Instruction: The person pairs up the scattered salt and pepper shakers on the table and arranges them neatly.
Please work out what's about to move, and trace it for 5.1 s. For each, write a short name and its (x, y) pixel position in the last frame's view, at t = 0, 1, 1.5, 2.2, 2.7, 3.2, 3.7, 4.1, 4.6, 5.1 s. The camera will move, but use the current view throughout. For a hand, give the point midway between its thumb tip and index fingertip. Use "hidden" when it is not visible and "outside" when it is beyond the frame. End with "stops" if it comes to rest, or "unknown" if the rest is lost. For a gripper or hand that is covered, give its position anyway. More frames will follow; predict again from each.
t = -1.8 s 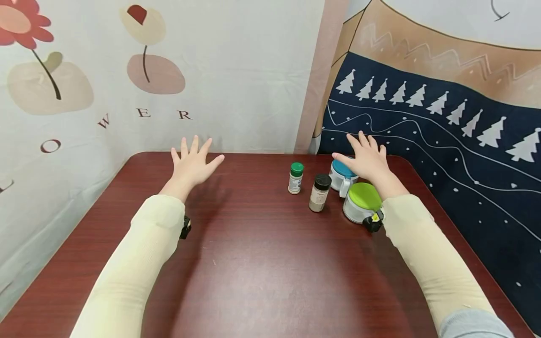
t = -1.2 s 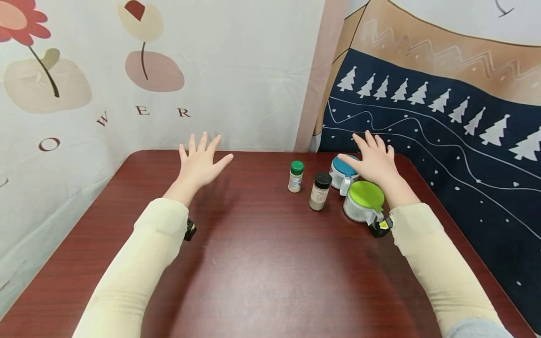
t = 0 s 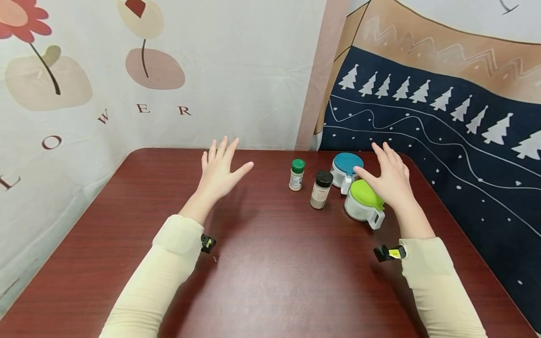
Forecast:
left hand: (238, 150) (259, 160) (270, 165) unknown
right hand: (359, 154) (370, 165) (372, 169) (378, 176) (376, 179) (375, 183) (372, 187) (370, 190) stops

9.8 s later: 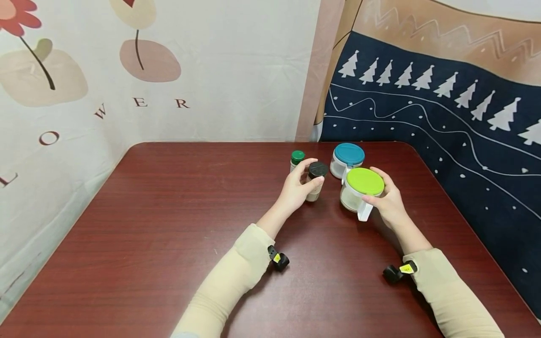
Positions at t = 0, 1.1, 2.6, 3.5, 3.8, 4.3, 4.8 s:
black-capped spice shaker: (315, 182) (303, 185) (274, 191) (250, 195) (242, 195) (232, 198) (217, 206)
seasoning jar with lime-green lid: (362, 190) (354, 190) (330, 194) (312, 194) (306, 194) (297, 192) (285, 194)
left hand: (313, 169) (301, 172) (268, 178) (242, 183) (234, 183) (224, 186) (208, 195)
right hand: (359, 181) (352, 182) (327, 185) (307, 185) (301, 186) (291, 184) (279, 186)

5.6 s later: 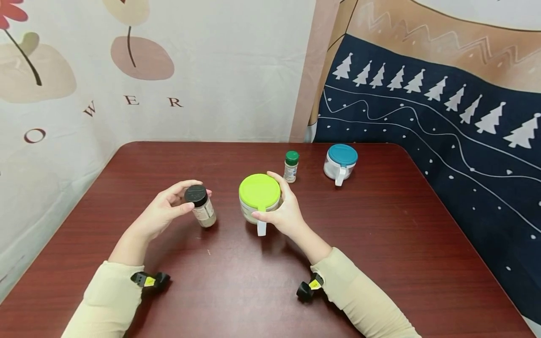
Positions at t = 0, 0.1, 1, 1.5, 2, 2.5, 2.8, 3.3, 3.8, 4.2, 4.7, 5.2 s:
black-capped spice shaker: (201, 206) (200, 205) (189, 205) (186, 206) stops
seasoning jar with lime-green lid: (260, 198) (257, 200) (238, 205) (233, 208) (229, 209) (225, 210) stops
left hand: (191, 196) (189, 196) (179, 196) stops
right hand: (254, 193) (251, 193) (231, 199) (226, 203) (220, 205) stops

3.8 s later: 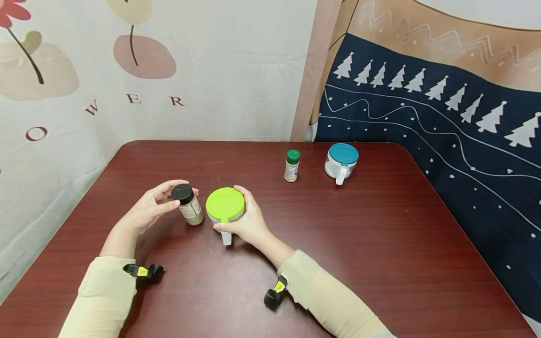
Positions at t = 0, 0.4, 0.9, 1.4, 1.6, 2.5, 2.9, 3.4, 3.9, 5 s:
left hand: (177, 195) (178, 195) (178, 195) (178, 193) (177, 189) (176, 182) (175, 179) (178, 176) (199, 179) (220, 172)
right hand: (217, 206) (216, 206) (217, 206) (220, 205) (220, 205) (224, 200) (232, 198) (246, 191) (261, 189) (293, 168)

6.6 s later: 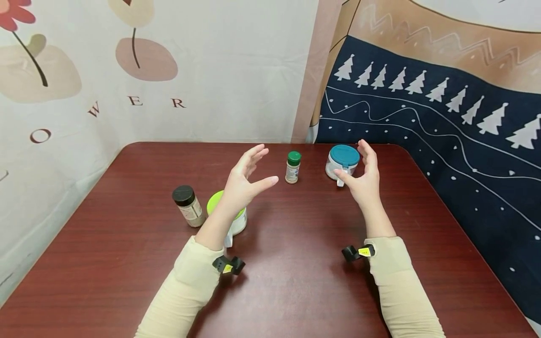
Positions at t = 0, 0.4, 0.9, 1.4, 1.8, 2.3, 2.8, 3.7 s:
left hand: (263, 161) (275, 162) (283, 158) stops
right hand: (342, 155) (350, 155) (356, 155) (358, 157) (357, 157) (356, 159) (356, 157) (350, 159)

